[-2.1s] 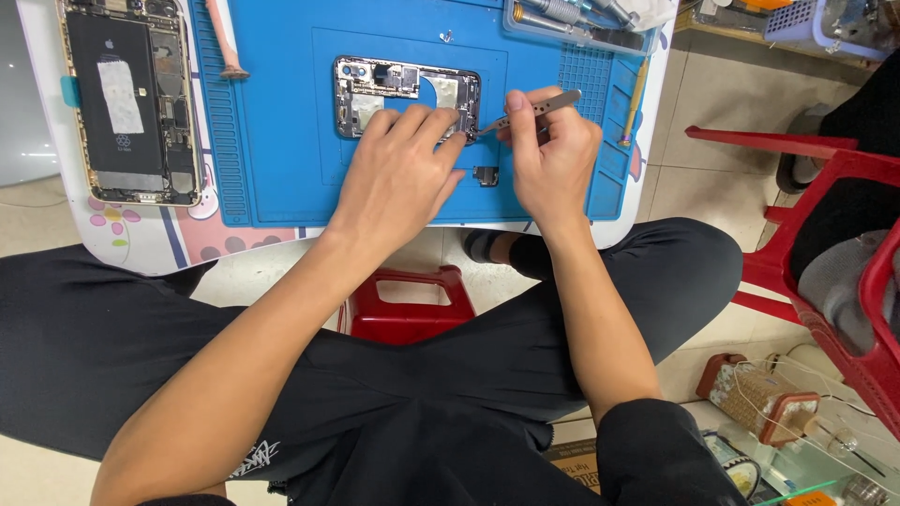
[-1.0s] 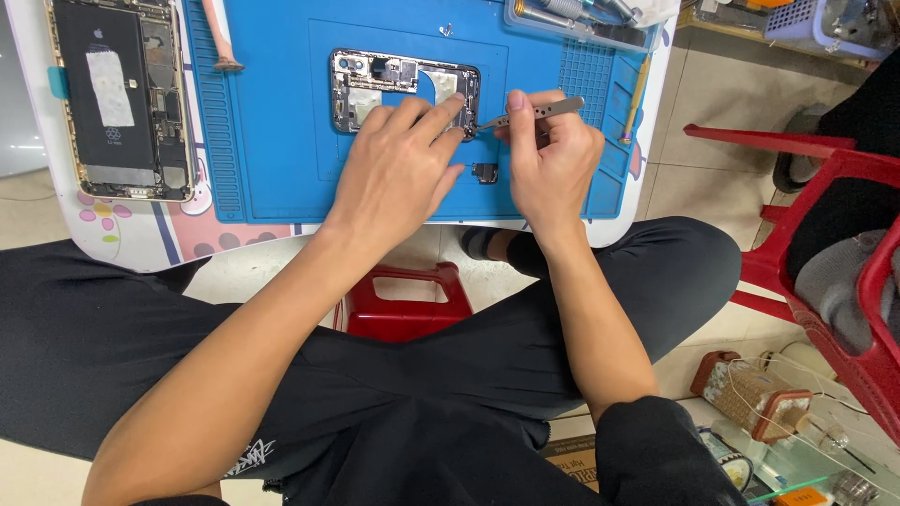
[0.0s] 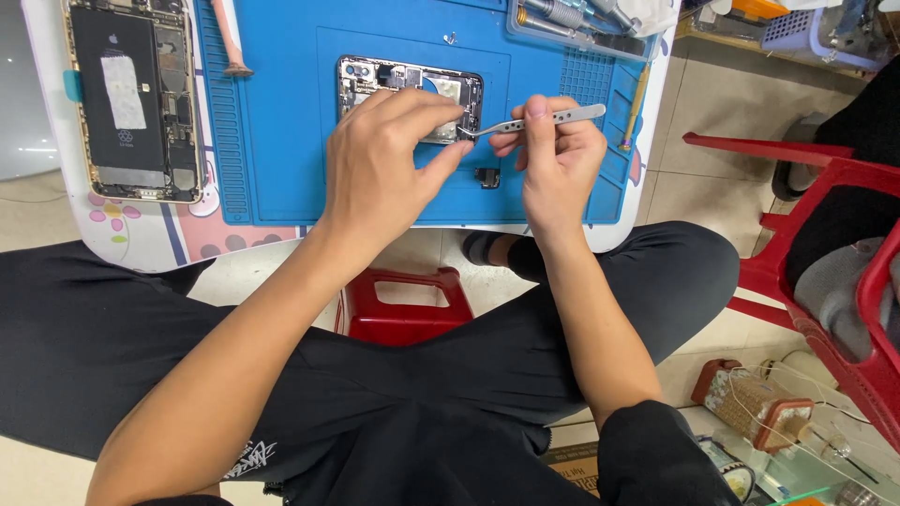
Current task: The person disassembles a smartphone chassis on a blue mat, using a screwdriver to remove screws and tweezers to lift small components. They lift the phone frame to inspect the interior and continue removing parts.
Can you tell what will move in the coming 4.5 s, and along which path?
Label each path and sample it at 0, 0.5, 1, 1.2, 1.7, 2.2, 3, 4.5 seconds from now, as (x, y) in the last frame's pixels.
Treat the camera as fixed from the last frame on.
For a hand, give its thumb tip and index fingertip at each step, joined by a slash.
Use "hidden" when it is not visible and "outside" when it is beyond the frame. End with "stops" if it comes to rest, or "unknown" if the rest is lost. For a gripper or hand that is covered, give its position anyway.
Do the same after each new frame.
curved metal tweezers: (537, 121) (503, 130) (464, 146) (428, 154) (403, 153) (392, 153) (401, 153) (399, 163)
tiny black phone component: (464, 132) (431, 145) (389, 159) (359, 177) (339, 181) stops
left hand: (469, 141)/(459, 112) (414, 148)/(431, 142) (364, 164)/(378, 138) (292, 148)/(303, 132) (311, 179)/(322, 168) (307, 177)/(326, 167) (307, 168)/(335, 163) (300, 167)/(325, 141)
right hand: (535, 101)/(510, 124) (500, 110)/(482, 132) (458, 126)/(446, 150) (417, 140)/(413, 164) (383, 143)/(385, 168) (375, 143)/(379, 172) (384, 148)/(381, 165) (374, 158)/(369, 166)

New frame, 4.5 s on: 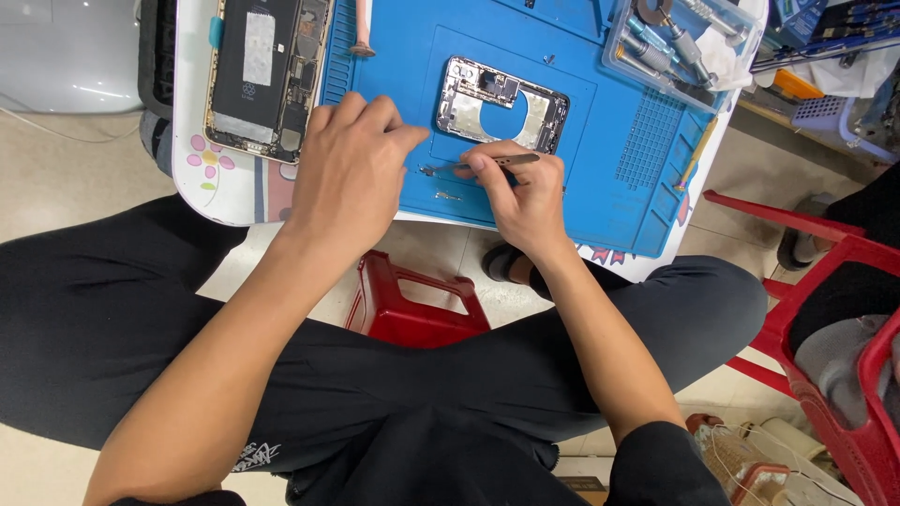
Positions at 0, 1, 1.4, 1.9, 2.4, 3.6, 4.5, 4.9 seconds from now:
curved metal tweezers: (495, 162) (675, 139) (638, 154) (622, 153) (605, 161) (627, 157) (619, 147) (630, 151)
left hand: (397, 150)/(425, 130) (476, 129)/(493, 120) (552, 151)/(559, 117) (550, 151)/(552, 124) (548, 152)/(549, 121) (548, 153)/(551, 119) (551, 160)/(537, 133) (563, 130)/(561, 115)
right hand: (476, 153)/(463, 161) (665, 123)/(657, 123) (626, 144)/(618, 136) (604, 139)/(598, 135) (583, 143)/(580, 132) (615, 140)/(600, 133) (618, 128)/(582, 160) (637, 133)/(598, 135)

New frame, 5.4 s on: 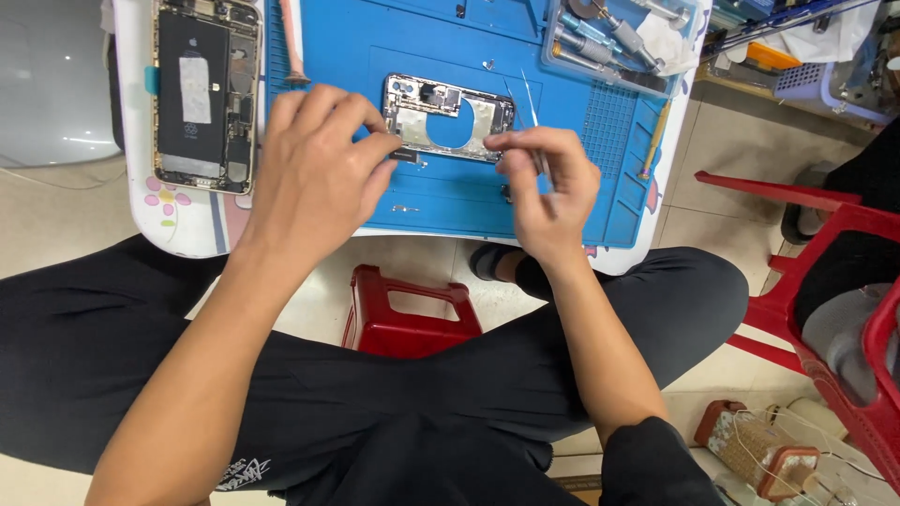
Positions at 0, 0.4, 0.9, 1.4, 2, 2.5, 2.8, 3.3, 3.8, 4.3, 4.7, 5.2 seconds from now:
curved metal tweezers: (536, 129) (445, 167) (411, 169) (403, 166) (407, 160) (522, 130) (642, 133) (637, 128) (634, 148) (625, 153) (623, 157) (626, 136)
black rectangular vibration motor: (405, 156) (410, 169) (391, 167) (392, 167) (394, 166) (396, 167) (396, 167) (396, 167) (396, 167) hidden hidden hidden
left hand: (392, 152)/(392, 145) (398, 175)/(403, 159) (347, 189)/(339, 147) (352, 196)/(329, 160) (363, 207)/(352, 159) (395, 178)/(387, 140) (506, 350)/(523, 318) outside unknown
right hand: (516, 148)/(512, 143) (415, 178)/(429, 170) (404, 170)/(402, 170) (401, 171)/(399, 167) (404, 170)/(399, 163) (480, 169)/(511, 110) (662, 116)/(644, 100) (623, 145)/(658, 109) (623, 153)/(634, 133) (616, 160)/(628, 141) (615, 154)/(632, 142) (554, 120)/(556, 90)

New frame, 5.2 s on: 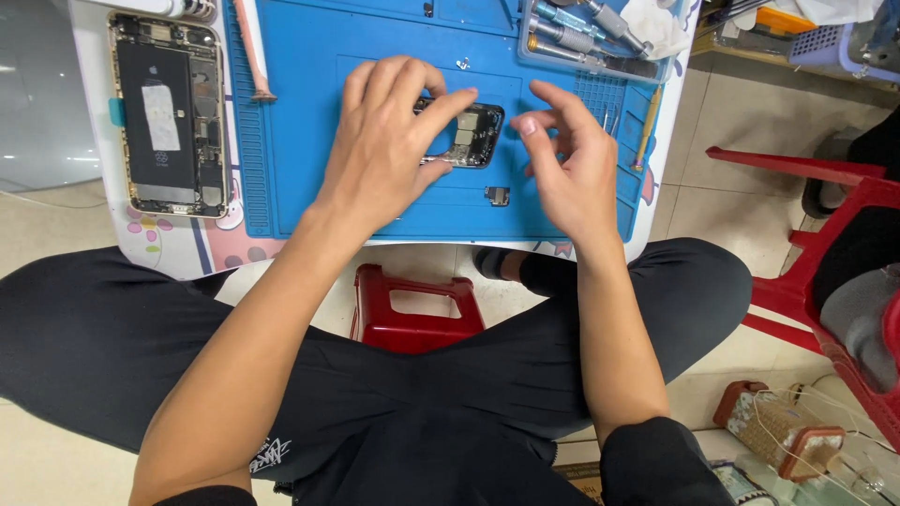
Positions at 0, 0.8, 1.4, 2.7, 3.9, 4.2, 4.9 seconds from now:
phone chassis with round cutout: (436, 132) (460, 94) (430, 98) (416, 106) (420, 120) (419, 125) (413, 126)
left hand: (446, 162)/(466, 91) (474, 155)/(422, 30) (430, 114)/(458, 92) (457, 144)/(424, 130) (466, 166)/(424, 175) (467, 172)/(425, 182) (462, 168)/(416, 178)
right hand: (528, 122)/(530, 89) (543, 125)/(538, 105) (520, 163)/(525, 141) (491, 185)/(510, 168) (496, 215)/(520, 191) (496, 223)/(523, 200) (489, 217)/(517, 195)

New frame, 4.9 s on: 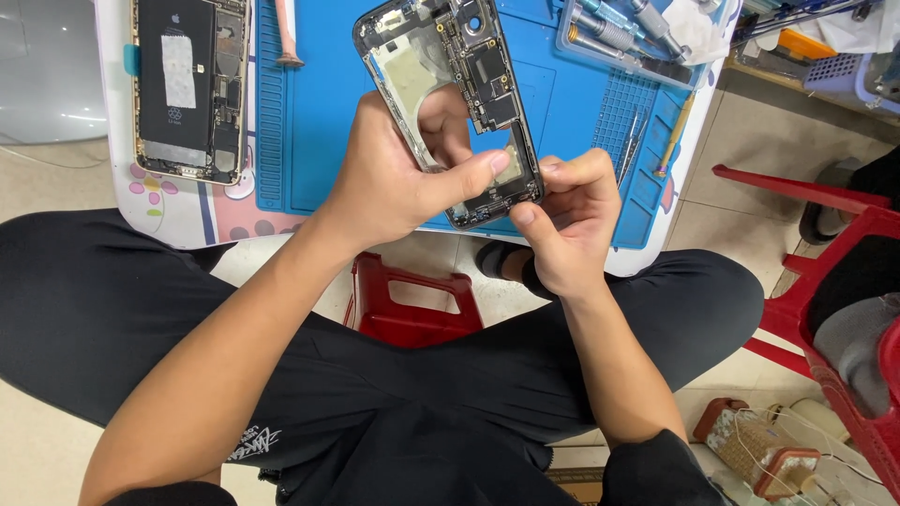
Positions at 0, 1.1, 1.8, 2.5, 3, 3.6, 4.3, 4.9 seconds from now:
phone chassis with round cutout: (449, 107) (445, 109) (447, 111) (444, 95) (446, 97) (474, 129) (470, 156) (465, 133)
left hand: (504, 154)/(454, 160) (496, 148)/(457, 136) (494, 147)/(456, 145) (493, 132)/(462, 133) (481, 113)/(477, 136) (513, 138)/(502, 168) (508, 176)/(515, 168) (501, 140)/(492, 122)
right hand: (523, 209)/(552, 189) (543, 189)/(540, 176) (540, 190)/(534, 176) (538, 176)/(532, 161) (517, 168)/(515, 156) (526, 168)/(515, 166) (556, 186)/(539, 170) (634, 139)/(644, 142)

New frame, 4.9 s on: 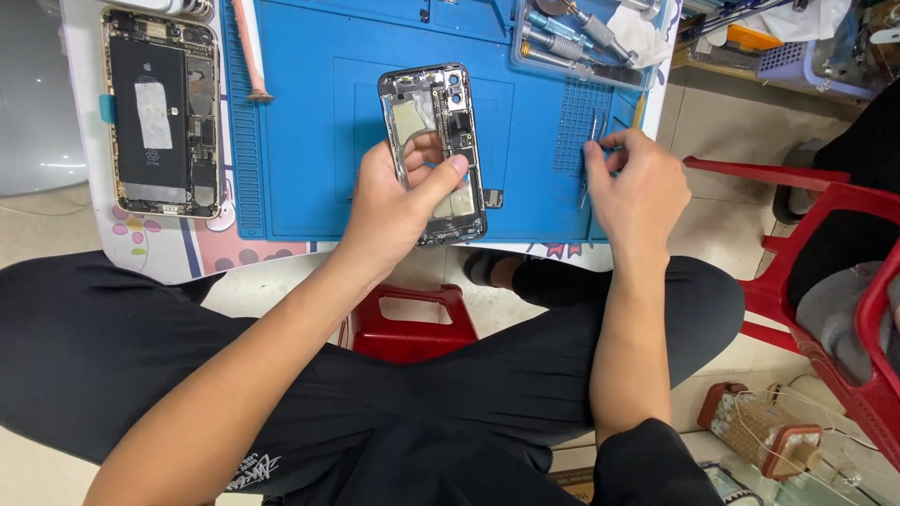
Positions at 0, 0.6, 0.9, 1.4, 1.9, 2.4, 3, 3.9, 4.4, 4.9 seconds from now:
phone chassis with round cutout: (433, 155) (441, 155) (427, 149) (441, 157) (441, 165) (438, 168) (437, 166) (411, 156) (407, 153) (394, 87)
curved metal tweezers: (591, 159) (600, 162) (529, 184) (511, 180) (511, 178) (507, 181) (507, 174) (564, 182) (615, 170) (590, 177)
left hand: (467, 158)/(458, 141) (474, 156)/(471, 156) (459, 156)/(452, 139) (470, 164)/(462, 149) (470, 167)/(463, 163) (474, 164)/(461, 156) (471, 153)/(444, 140) (439, 164)/(419, 131) (455, 161)/(426, 113) (359, 62)/(372, 72)
right hand: (595, 144)/(605, 146) (605, 141)/(619, 112) (537, 174)/(533, 139) (488, 178)/(509, 152) (492, 178)/(513, 161) (493, 179)/(514, 171) (487, 175)/(508, 165) (551, 183)/(566, 149) (609, 160)/(608, 173) (586, 163)/(604, 159)

